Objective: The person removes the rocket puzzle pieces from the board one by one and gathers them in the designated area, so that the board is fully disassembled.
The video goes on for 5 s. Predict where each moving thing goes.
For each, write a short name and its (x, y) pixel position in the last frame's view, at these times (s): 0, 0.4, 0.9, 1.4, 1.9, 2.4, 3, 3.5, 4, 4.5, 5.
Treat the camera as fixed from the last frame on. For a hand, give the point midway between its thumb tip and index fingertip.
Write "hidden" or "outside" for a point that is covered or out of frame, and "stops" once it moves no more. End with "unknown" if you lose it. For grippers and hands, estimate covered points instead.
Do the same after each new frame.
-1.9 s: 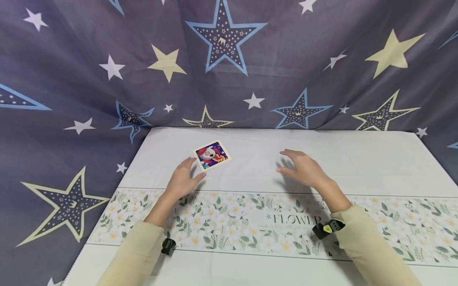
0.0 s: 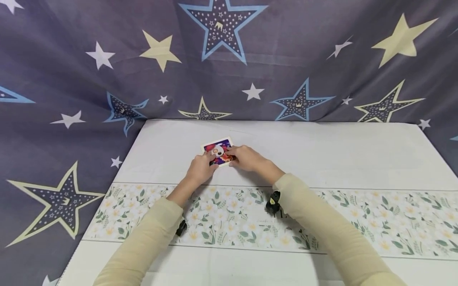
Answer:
square wooden puzzle board: (220, 153) (228, 158) (241, 165) (251, 174) (255, 181) (256, 186) stops
purple corner puzzle piece: (225, 144) (236, 148) (250, 156) (260, 164) (265, 171) (267, 175) stops
red, white and purple edge puzzle piece: (218, 146) (227, 150) (241, 157) (250, 165) (254, 171) (256, 176) stops
red and purple corner puzzle piece: (209, 149) (218, 151) (231, 158) (240, 165) (245, 171) (246, 176) stops
red and purple starry edge puzzle piece: (228, 150) (237, 155) (251, 163) (260, 172) (265, 179) (267, 184) stops
left hand: (213, 158) (220, 163) (232, 171) (240, 180) (244, 187) (246, 193) (245, 194) (254, 194) stops
right hand: (222, 158) (232, 164) (247, 172) (256, 182) (262, 189) (265, 196) (264, 197) (265, 188) (263, 177) stops

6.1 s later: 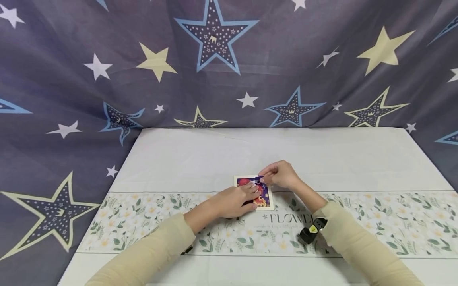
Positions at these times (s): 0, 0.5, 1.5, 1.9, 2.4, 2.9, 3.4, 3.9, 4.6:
purple corner puzzle piece: (260, 180) (265, 178) (297, 178) (309, 177) (311, 176) (311, 177) (313, 178) (316, 178) (317, 179)
right hand: (256, 178) (261, 176) (294, 172) (305, 171) (307, 171) (308, 171) (309, 171) (313, 173) (311, 170)

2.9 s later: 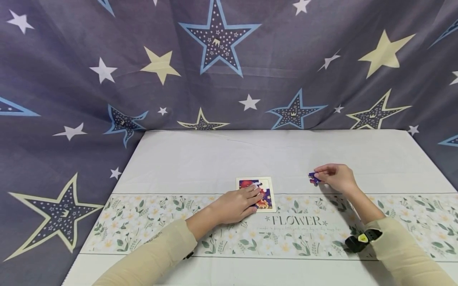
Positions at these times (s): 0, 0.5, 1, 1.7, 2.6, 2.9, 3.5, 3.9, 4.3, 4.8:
right hand: (311, 172) (312, 173) (316, 175) (313, 171) (261, 180) (258, 185) (258, 186) (253, 185) stops

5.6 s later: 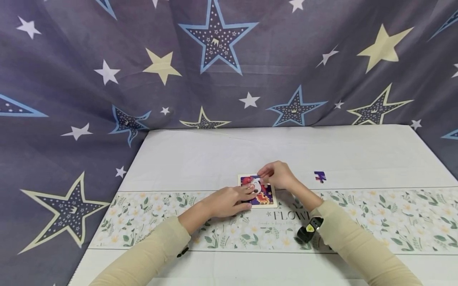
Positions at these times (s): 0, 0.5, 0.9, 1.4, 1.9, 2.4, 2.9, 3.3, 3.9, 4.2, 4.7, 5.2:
red, white and purple edge puzzle piece: (256, 180) (256, 179) (256, 179) (263, 176) (272, 177) (286, 177) (296, 175) (298, 176) stops
right hand: (255, 178) (253, 177) (253, 176) (263, 173) (271, 173) (285, 173) (295, 172) (296, 172) (297, 172) (297, 171) (274, 173) (251, 181)

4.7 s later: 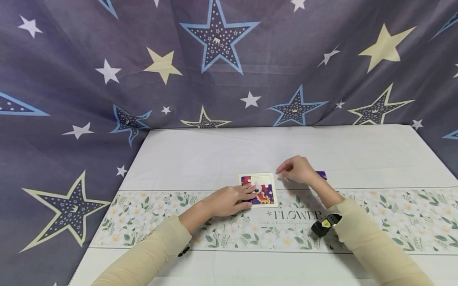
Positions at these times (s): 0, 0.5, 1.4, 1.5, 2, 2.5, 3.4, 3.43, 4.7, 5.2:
red and purple corner puzzle piece: (246, 180) (246, 180) (246, 180) (246, 180) (246, 180) (246, 180) (246, 179) (246, 179) (247, 179) (258, 176)
right hand: (275, 173) (252, 180) (251, 184) (250, 183) (246, 178) (244, 177) (243, 175) (243, 175) (243, 176) (253, 174)

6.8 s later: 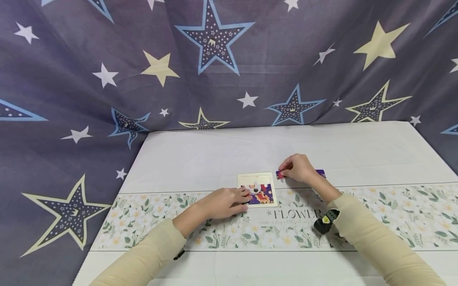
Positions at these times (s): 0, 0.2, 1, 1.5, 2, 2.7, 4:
left hand: (246, 202) (245, 202) (247, 201) (253, 203) (260, 211) stops
right hand: (276, 171) (275, 171) (262, 186) (263, 187) (263, 187) (263, 186) (261, 183)

